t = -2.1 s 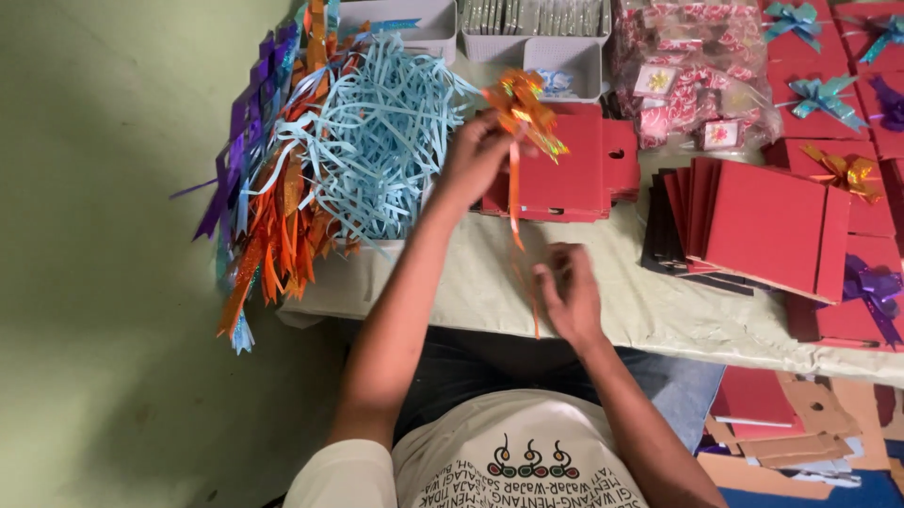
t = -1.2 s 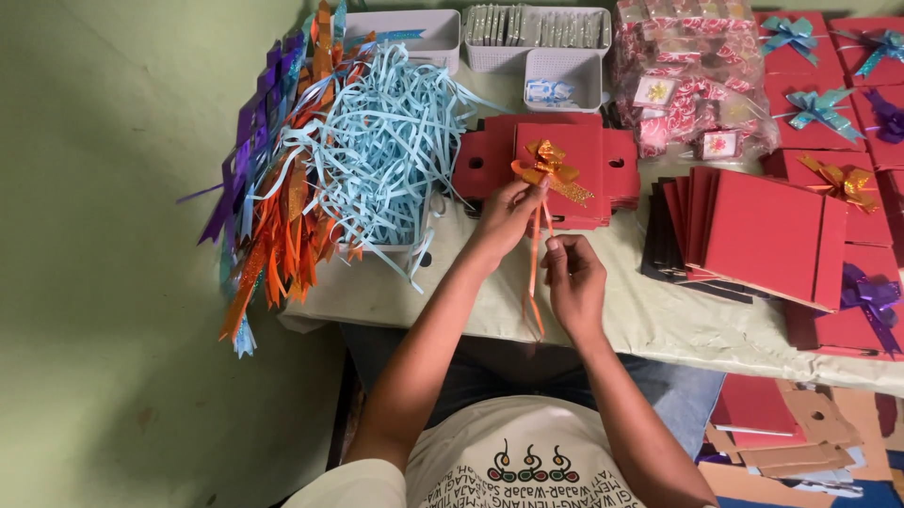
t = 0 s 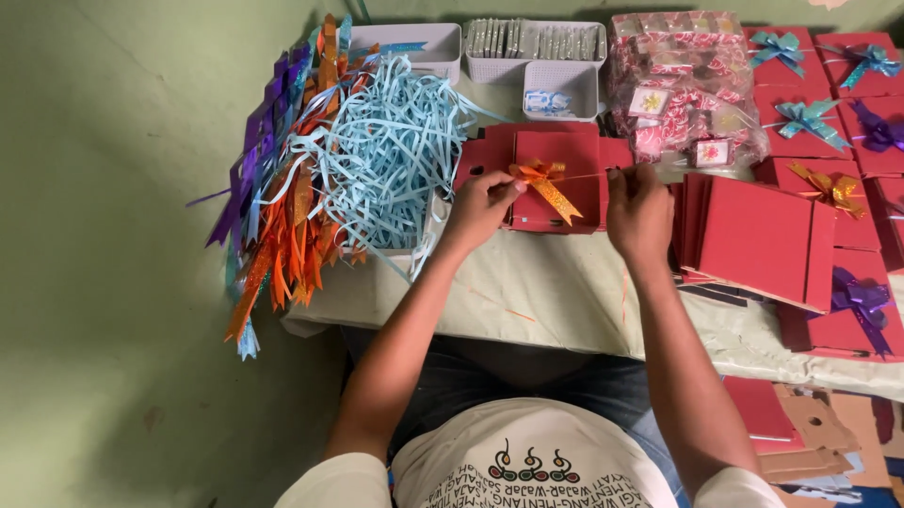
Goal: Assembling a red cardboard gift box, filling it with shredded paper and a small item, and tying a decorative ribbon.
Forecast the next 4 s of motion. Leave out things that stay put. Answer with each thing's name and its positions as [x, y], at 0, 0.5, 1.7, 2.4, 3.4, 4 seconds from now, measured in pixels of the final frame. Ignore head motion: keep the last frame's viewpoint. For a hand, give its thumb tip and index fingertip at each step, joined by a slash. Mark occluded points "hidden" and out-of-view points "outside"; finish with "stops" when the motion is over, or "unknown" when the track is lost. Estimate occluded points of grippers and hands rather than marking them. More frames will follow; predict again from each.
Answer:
orange ribbon bow: [541, 181] [544, 184] [542, 223] [545, 245] [538, 238] [546, 236]
red cardboard gift box: [558, 168] [558, 168] [557, 229] [551, 250] stops
left hand: [524, 190]/[521, 189] [517, 199]/[517, 196] [507, 227]/[508, 229] [500, 242]/[496, 251] [497, 237]/[493, 252] [505, 237]/[525, 243]
right hand: [615, 174]/[619, 181] [610, 182]/[613, 185] [615, 228]/[606, 235] [606, 246]/[602, 255] [604, 258]/[601, 262] [596, 259]/[584, 254]

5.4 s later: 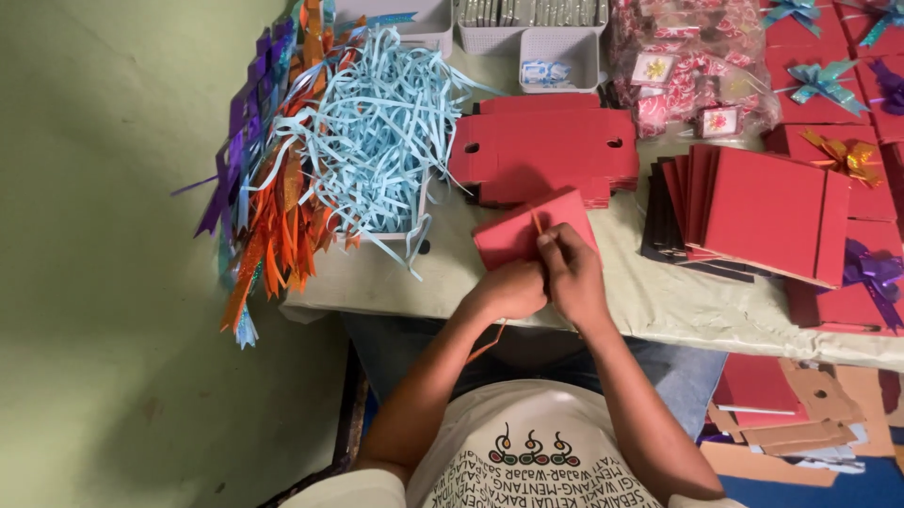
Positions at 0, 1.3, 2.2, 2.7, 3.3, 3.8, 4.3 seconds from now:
left hand: [549, 291]/[540, 296] [554, 231]/[540, 229] [549, 225]/[549, 219] [543, 225]/[552, 216] [542, 220]/[558, 214] stops
right hand: [546, 236]/[540, 245] [547, 246]/[559, 248] [548, 244]/[554, 248] [538, 260]/[533, 252] [542, 258]/[534, 255] [576, 237]/[564, 232] [544, 246]/[559, 233]

